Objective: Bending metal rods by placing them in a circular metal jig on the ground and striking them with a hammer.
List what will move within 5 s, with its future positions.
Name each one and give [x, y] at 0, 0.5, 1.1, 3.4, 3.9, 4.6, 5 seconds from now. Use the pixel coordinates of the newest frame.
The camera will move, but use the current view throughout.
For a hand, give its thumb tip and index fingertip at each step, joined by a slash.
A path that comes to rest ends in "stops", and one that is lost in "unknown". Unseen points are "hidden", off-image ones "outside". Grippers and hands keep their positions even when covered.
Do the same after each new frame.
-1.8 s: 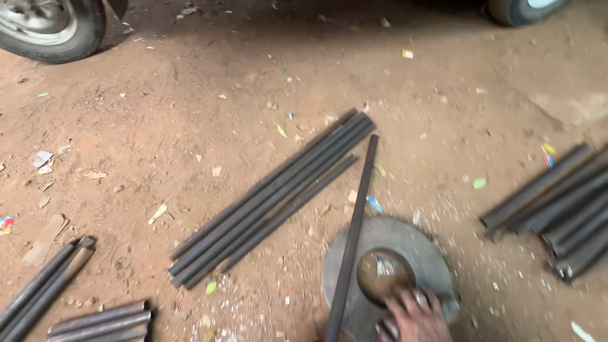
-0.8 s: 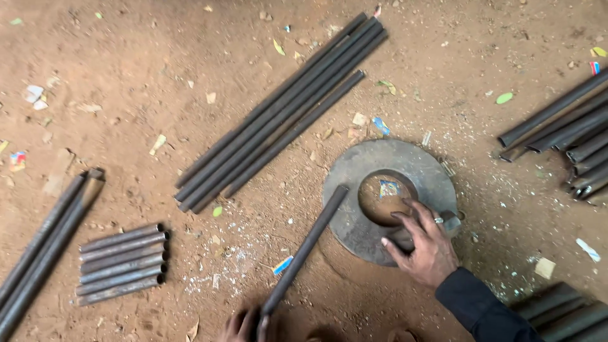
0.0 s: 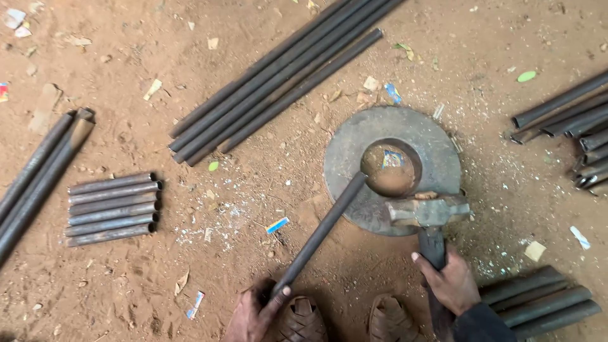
long dark metal pipe: [285, 283] [271, 287] [270, 285] hidden hidden [283, 270] [273, 292]
left hand: [284, 287]/[278, 289] [261, 272]/[261, 282] [264, 276]/[258, 282] unknown
right hand: [417, 259]/[429, 256] [414, 257]/[424, 252] [407, 259]/[412, 260] [404, 256]/[410, 249] [402, 256]/[406, 251] [403, 256]/[408, 258] [405, 257]/[410, 257]

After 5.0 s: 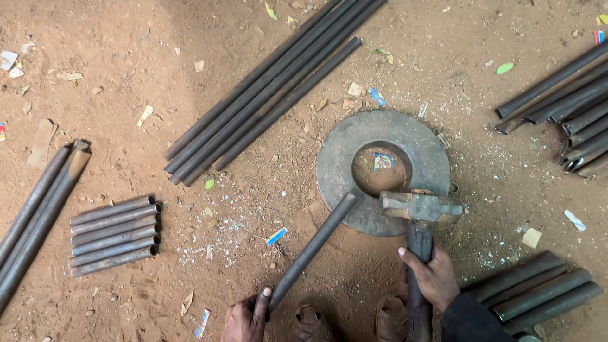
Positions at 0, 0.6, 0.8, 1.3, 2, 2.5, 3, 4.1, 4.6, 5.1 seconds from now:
long dark metal pipe: [276, 297] [274, 309] [277, 304] [257, 302] [253, 290] [248, 283] [250, 283] [258, 288] [238, 294] [239, 302]
hammer with dark handle: [420, 240] [425, 243] [428, 245] [420, 246] [420, 242] [423, 241] [423, 242] [550, 150] [513, 136] [409, 213]
left hand: [267, 289]/[266, 304] [292, 304]/[270, 299] [287, 299]/[275, 307] [244, 275]/[247, 288] [270, 273]/[259, 276] [266, 263]/[255, 272] [270, 268]/[259, 273] [280, 277]/[266, 281] [271, 266]/[266, 274] [271, 273]/[259, 280]
right hand: [402, 252]/[408, 252] [407, 255]/[412, 251] [409, 257]/[414, 250] [403, 256]/[408, 251] [402, 253]/[408, 248] [405, 252]/[412, 249] [406, 256]/[408, 246] [455, 211]/[451, 201] [481, 181]/[483, 174] [410, 241]/[413, 219]

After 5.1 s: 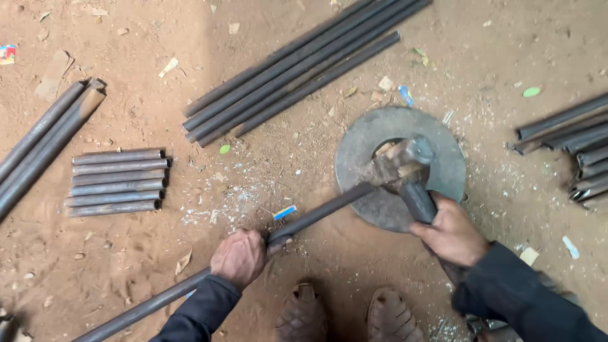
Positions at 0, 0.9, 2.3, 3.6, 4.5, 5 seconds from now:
long dark metal pipe: [233, 260] [238, 262] [236, 260] [231, 261] [226, 252] [232, 245]
hammer with dark handle: [416, 195] [447, 180] [502, 193] [430, 174] [421, 223] [482, 198]
left hand: [269, 236]/[255, 242] [269, 245]/[257, 253] [269, 249]/[248, 252] [272, 250]/[247, 258] [254, 252]/[228, 250] unknown
right hand: [413, 221]/[418, 201] [428, 219]/[435, 195] [472, 223]/[474, 204] [420, 208]/[419, 198] [412, 248]/[413, 244] [341, 209]/[354, 144]

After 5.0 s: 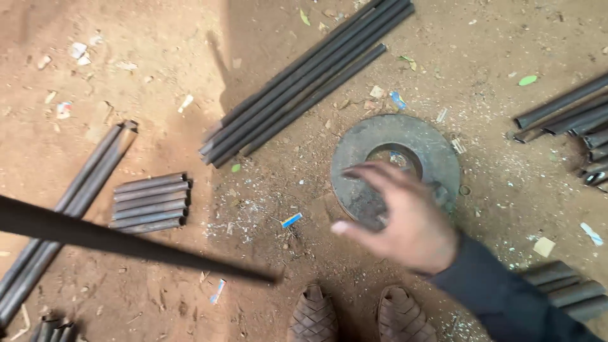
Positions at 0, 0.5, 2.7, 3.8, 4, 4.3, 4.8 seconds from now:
long dark metal pipe: [259, 262] [263, 252] [245, 273] [226, 274] [223, 278] [218, 278] [230, 280]
hammer with dark handle: [429, 207] [429, 207] [434, 258] [462, 163] [430, 181] [392, 202] [447, 174]
right hand: [339, 226]/[352, 170] [344, 233]/[339, 221] [447, 287]/[446, 283] [456, 200]/[465, 197] unknown

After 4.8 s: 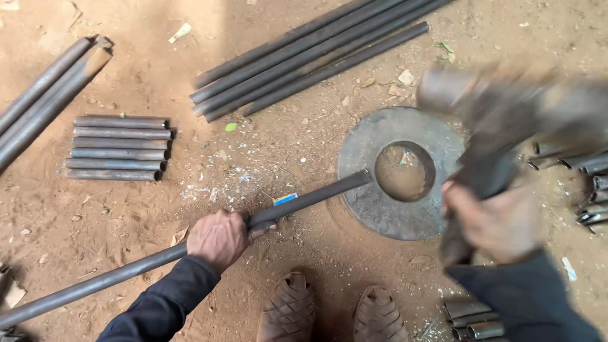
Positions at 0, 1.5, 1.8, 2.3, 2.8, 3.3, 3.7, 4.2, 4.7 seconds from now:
long dark metal pipe: [195, 246] [185, 231] [153, 241] [204, 215] [149, 238] [184, 230] [185, 239] [178, 244] [190, 239]
hammer with dark handle: [489, 161] [422, 233] [410, 232] [394, 175] [451, 219] [411, 202] [535, 128] [414, 171] [406, 186]
left hand: [264, 224]/[237, 234] [258, 216]/[233, 215] [246, 218]/[219, 219] [250, 212]/[227, 213] [246, 219]/[219, 222] [262, 219]/[235, 220] [259, 212]/[233, 223] [256, 215]/[235, 218] [260, 222]/[235, 225]
right hand: [443, 189]/[444, 187] [409, 255]/[423, 249] [398, 256]/[415, 257] [396, 209]/[403, 204] [434, 248]/[441, 245] [406, 231]/[414, 229] [474, 166]/[483, 150] [407, 201]/[408, 189] [400, 216]/[402, 200]

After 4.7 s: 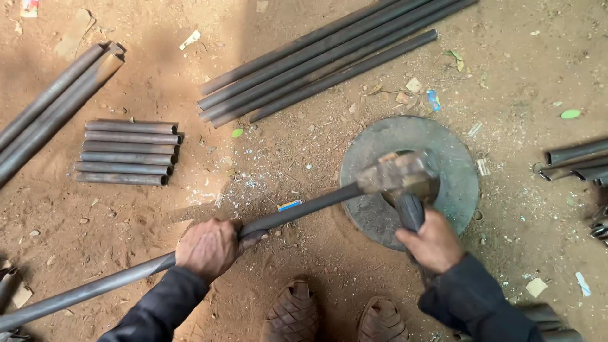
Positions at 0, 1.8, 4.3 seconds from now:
long dark metal pipe: [190, 254] [206, 245] hidden
hammer with dark handle: [409, 204] hidden [465, 163]
left hand: [260, 237]/[236, 239] [234, 246]/[214, 231] [260, 189]/[252, 171]

